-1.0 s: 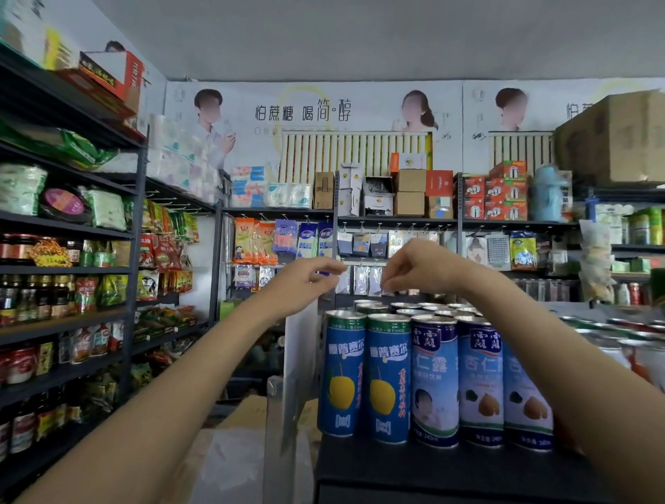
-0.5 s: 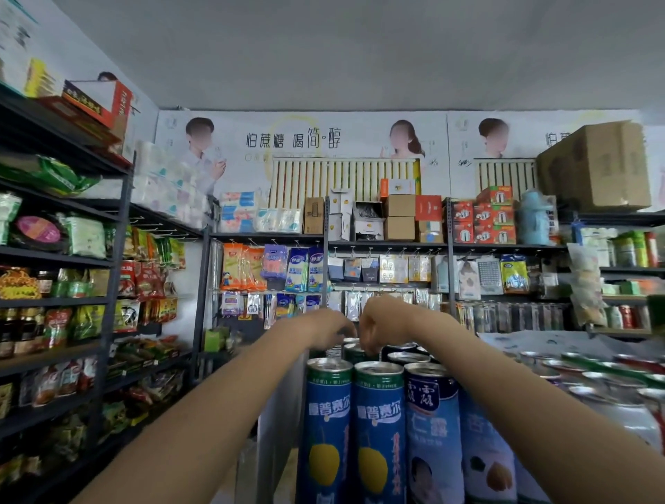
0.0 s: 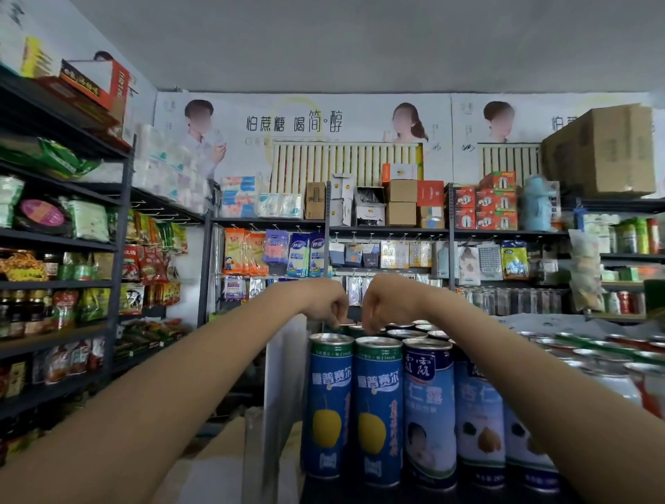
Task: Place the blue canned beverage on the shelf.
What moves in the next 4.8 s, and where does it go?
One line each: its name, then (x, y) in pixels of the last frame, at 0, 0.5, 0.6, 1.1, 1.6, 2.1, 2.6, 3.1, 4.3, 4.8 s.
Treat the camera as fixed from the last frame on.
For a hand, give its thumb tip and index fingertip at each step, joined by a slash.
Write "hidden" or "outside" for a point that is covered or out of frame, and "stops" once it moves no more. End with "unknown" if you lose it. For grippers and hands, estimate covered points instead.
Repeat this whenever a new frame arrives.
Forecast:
left hand: (337, 324)/(341, 320) (336, 326)/(340, 329) (342, 324)/(342, 329) (338, 330)/(342, 334) (356, 372)/(344, 328) (344, 389)/(344, 326) (354, 392)/(354, 330) (391, 395)/(386, 325) (378, 347)/(377, 342) (455, 346)/(443, 306)
right hand: (365, 325)/(361, 325) (369, 327)/(360, 328) (368, 325)/(358, 329) (366, 327)/(356, 331) (361, 395)/(359, 343) (369, 404)/(365, 339) (376, 393)/(370, 337) (427, 392)/(416, 339) (448, 386)/(436, 328) (543, 374)/(522, 329)

